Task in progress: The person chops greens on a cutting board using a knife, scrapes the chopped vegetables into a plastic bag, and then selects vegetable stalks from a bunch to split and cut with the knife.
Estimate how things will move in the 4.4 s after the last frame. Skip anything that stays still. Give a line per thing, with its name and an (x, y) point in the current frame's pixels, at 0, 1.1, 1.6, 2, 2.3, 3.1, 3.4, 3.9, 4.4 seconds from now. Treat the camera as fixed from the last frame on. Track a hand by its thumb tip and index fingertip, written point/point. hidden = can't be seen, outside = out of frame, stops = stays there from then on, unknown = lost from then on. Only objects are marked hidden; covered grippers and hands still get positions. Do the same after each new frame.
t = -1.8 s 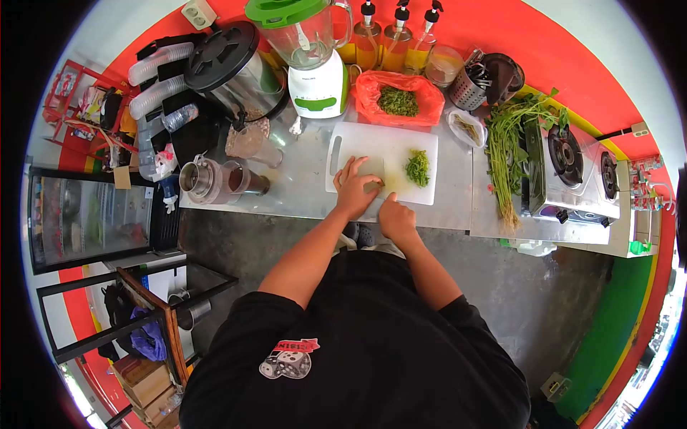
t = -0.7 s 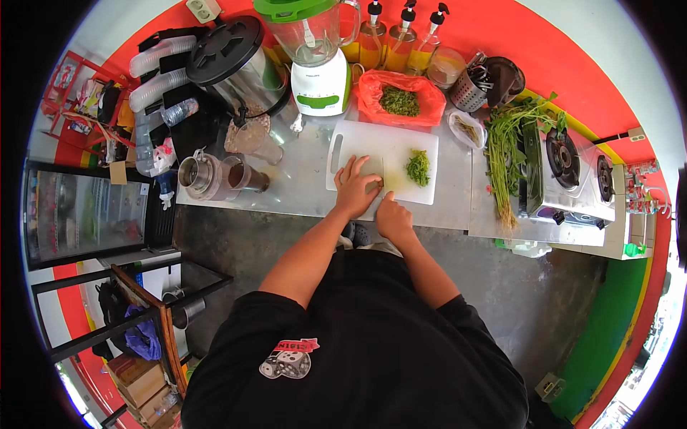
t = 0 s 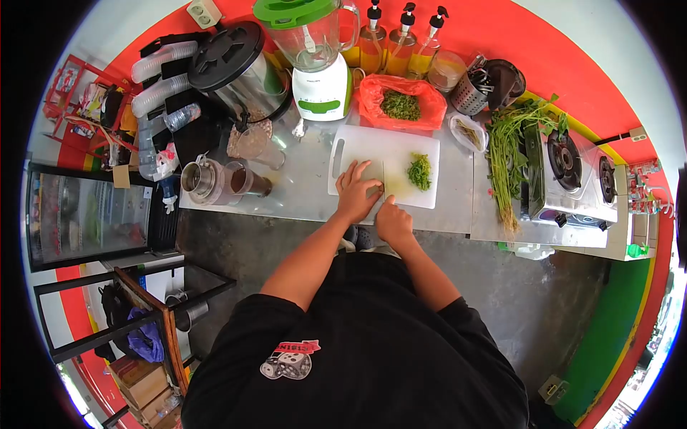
white plastic cutting board: (384, 165) (384, 165) (384, 165) (384, 165) (384, 165) (384, 171) (390, 173) (383, 156) (367, 142)
kitchen knife: (384, 184) (389, 185) (397, 186) (412, 180) (414, 175) (413, 183) (420, 183) (433, 175) (415, 141)
small pile of chopped greens: (420, 172) (420, 172) (420, 172) (421, 172) (423, 169) (423, 171) (430, 171) (430, 137) (402, 105)
left hand: (380, 195)/(379, 189) (376, 196)/(375, 193) (372, 196)/(371, 194) (371, 197)/(371, 195) (363, 195)/(365, 191) (335, 179)/(328, 172) (346, 187)/(358, 181) (335, 179)/(350, 164) (341, 176)/(347, 158)
right hand: (384, 213)/(391, 206) (386, 210)/(394, 203) (399, 214)/(404, 206) (412, 204)/(417, 199) (413, 198)/(420, 195) (413, 205)/(420, 203) (418, 206)/(425, 207) (426, 200)/(432, 204) (429, 159)/(432, 153)

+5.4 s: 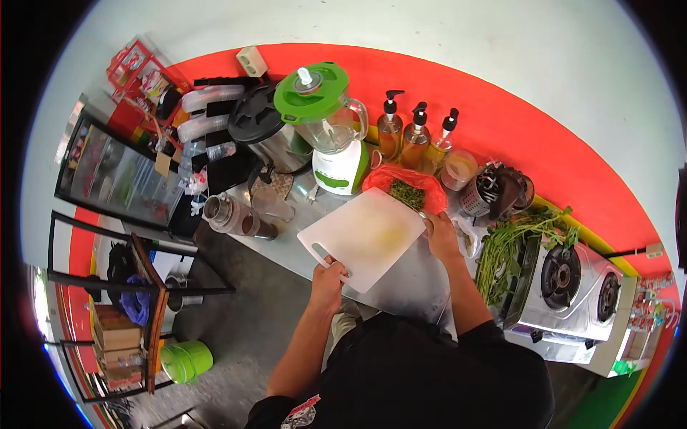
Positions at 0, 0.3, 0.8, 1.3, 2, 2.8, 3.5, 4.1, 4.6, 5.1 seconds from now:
white plastic cutting board: (363, 238) (361, 240) (359, 245) (358, 246) (378, 256) (376, 250) (372, 253) (362, 250) (352, 249) (344, 260)
kitchen knife: (422, 216) (378, 233) (412, 218) (396, 223) (413, 203) (420, 232) (419, 225) (405, 225) (433, 235) (412, 255)
left hand: (343, 269)/(347, 257) (343, 269)/(347, 258) (341, 276)/(346, 268) (339, 276)/(345, 269) (349, 281)/(357, 277) (345, 272)/(354, 270) (341, 279)/(348, 277) (329, 280)/(333, 277) (314, 271)/(318, 270) (302, 266)/(303, 267)
right hand: (426, 222)/(423, 213) (400, 248)/(395, 235) (418, 225)/(415, 215) (405, 241)/(403, 229) (424, 209)/(419, 209) (431, 243)/(429, 243) (421, 235)/(422, 218) (419, 244)/(416, 226) (439, 234)/(430, 228) (419, 269)/(407, 273)

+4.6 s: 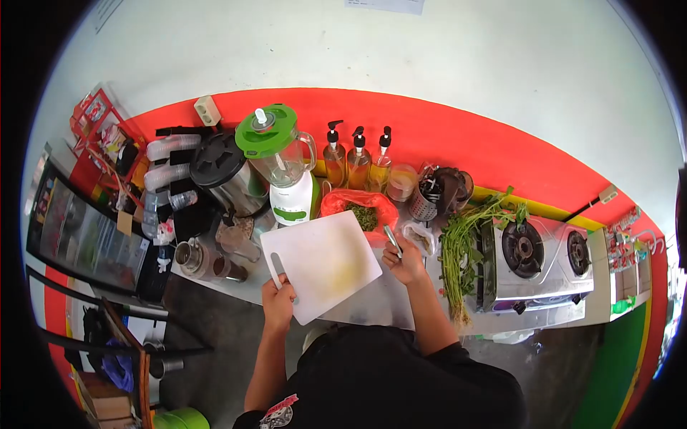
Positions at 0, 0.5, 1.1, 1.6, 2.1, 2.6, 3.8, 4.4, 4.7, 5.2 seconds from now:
white plastic cutting board: (321, 265) (318, 278) (334, 291) (339, 284) stops
kitchen knife: (391, 237) (377, 261) (385, 292) (381, 279) (383, 282) (377, 292) stops
long leafy green stalk: hidden hidden hidden hidden hidden hidden (466, 282) (483, 272) (492, 261) (503, 248)
left hand: (291, 291)/(294, 289) (278, 290)/(280, 290) (298, 295)/(301, 296) (303, 295)/(297, 275) (316, 307)/(299, 278) (365, 297)/(365, 282) (446, 314)/(456, 296) (483, 274)/(484, 271) (497, 268)/(498, 258) (515, 255)/(515, 239)
right hand: (396, 236)/(387, 233) (386, 272)/(376, 280) (379, 310)/(385, 310) (372, 301)/(393, 290) (370, 299)/(391, 288) (422, 284)/(426, 280) (462, 291)/(462, 287) (486, 288)/(482, 279) (487, 295)/(484, 290) (475, 315)/(473, 316)

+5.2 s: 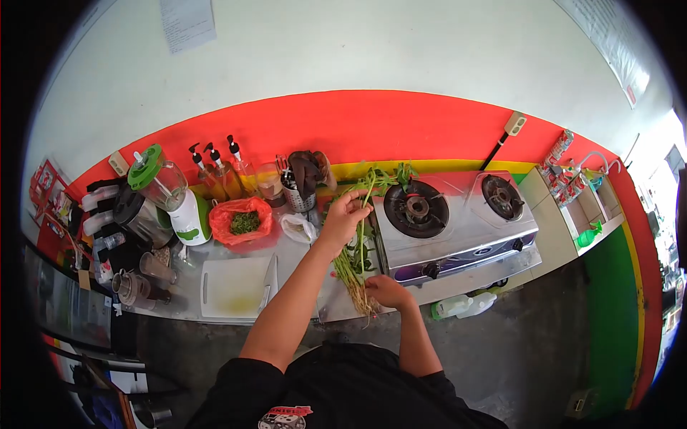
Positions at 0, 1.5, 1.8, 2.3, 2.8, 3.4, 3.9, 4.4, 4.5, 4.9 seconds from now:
kitchen knife: (267, 284) (267, 284) (267, 284) (267, 282) (267, 283) (252, 291) (252, 283) (252, 295) (251, 291) (253, 288)
long leafy green stalk: (363, 209) (201, 299) (198, 301) (195, 295) (189, 297) stops
left hand: (368, 210)/(367, 194) (204, 299)/(201, 291) (197, 304)/(185, 291) (234, 294)/(234, 284) (229, 296)/(235, 288) stops
right hand: (364, 289)/(366, 291) (252, 277)/(251, 274) (243, 289)/(238, 280) (261, 293)/(267, 281) (261, 300)/(269, 294) (249, 308)/(256, 307) (248, 301)/(257, 300) (249, 319)/(255, 313) (248, 317)/(254, 309) (250, 314)/(256, 304)

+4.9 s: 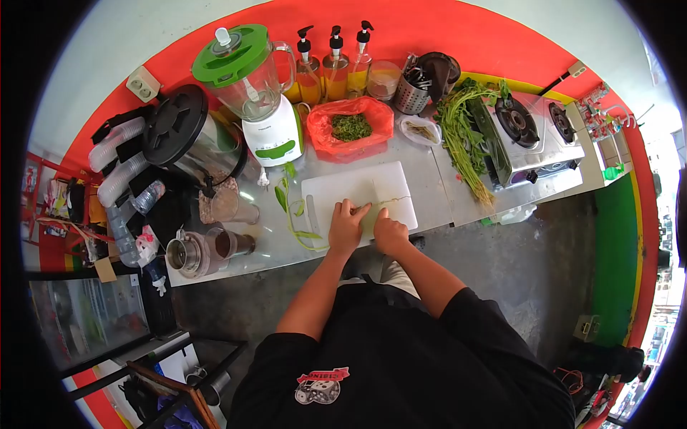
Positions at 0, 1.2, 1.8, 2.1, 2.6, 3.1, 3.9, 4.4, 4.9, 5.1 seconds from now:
long leafy green stalk: (294, 232) (296, 231) (296, 226) (297, 224) (300, 221) (301, 224) (308, 196) (303, 181) (317, 180) (323, 186)
thin root end of stalk: (395, 199) (390, 196) (391, 182) (416, 139) (422, 128) hidden hidden hidden hidden hidden
left hand: (356, 221)/(370, 205) (349, 211)/(352, 194) (352, 208)/(354, 193) (353, 207)/(353, 192) (352, 207)/(353, 192) (350, 207)/(350, 194) (353, 208)/(358, 204) (307, 207)/(312, 198) (323, 188)/(332, 177) (329, 190)/(336, 186)
right hand: (381, 232)/(386, 219) (382, 217)/(386, 206) (392, 186)/(395, 186) (414, 138)/(414, 139) (423, 133)/(423, 131) (418, 136)/(421, 122) (348, 188)/(334, 198) (325, 205)/(318, 201) (367, 211)/(363, 205) (379, 208)/(376, 202)

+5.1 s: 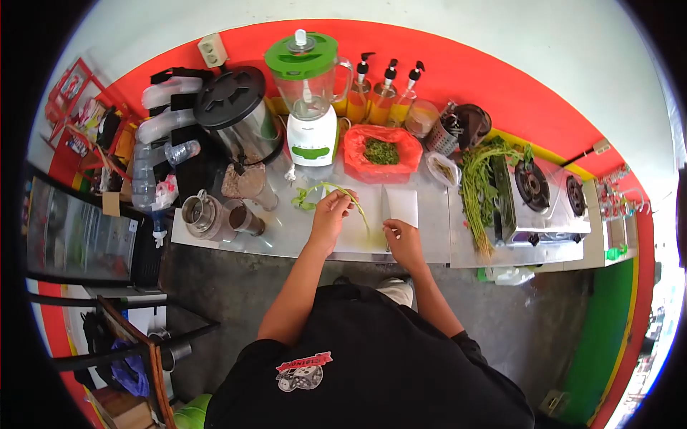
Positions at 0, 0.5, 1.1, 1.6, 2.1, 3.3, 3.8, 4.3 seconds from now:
kitchen knife: (385, 212) (386, 215) (387, 211) (357, 199) (347, 194) (372, 214) (391, 219) (359, 201)
long leafy green stalk: (346, 193) (339, 206) (337, 207) (355, 177) (352, 183) (349, 190) (357, 188) (367, 188)
left hand: (349, 198)/(356, 196) (339, 204)/(350, 205) (338, 214)/(347, 210) (356, 220)/(360, 206) (348, 207)/(355, 196) (343, 208)/(348, 200) (351, 208)/(354, 205) (357, 211)/(358, 200)
right hand: (387, 228)/(386, 223) (389, 233)/(399, 228) (385, 227)/(388, 233) (369, 219)/(371, 195) (363, 217)/(355, 198) (378, 225)/(380, 213) (392, 222)/(393, 212) (371, 219)/(374, 192)

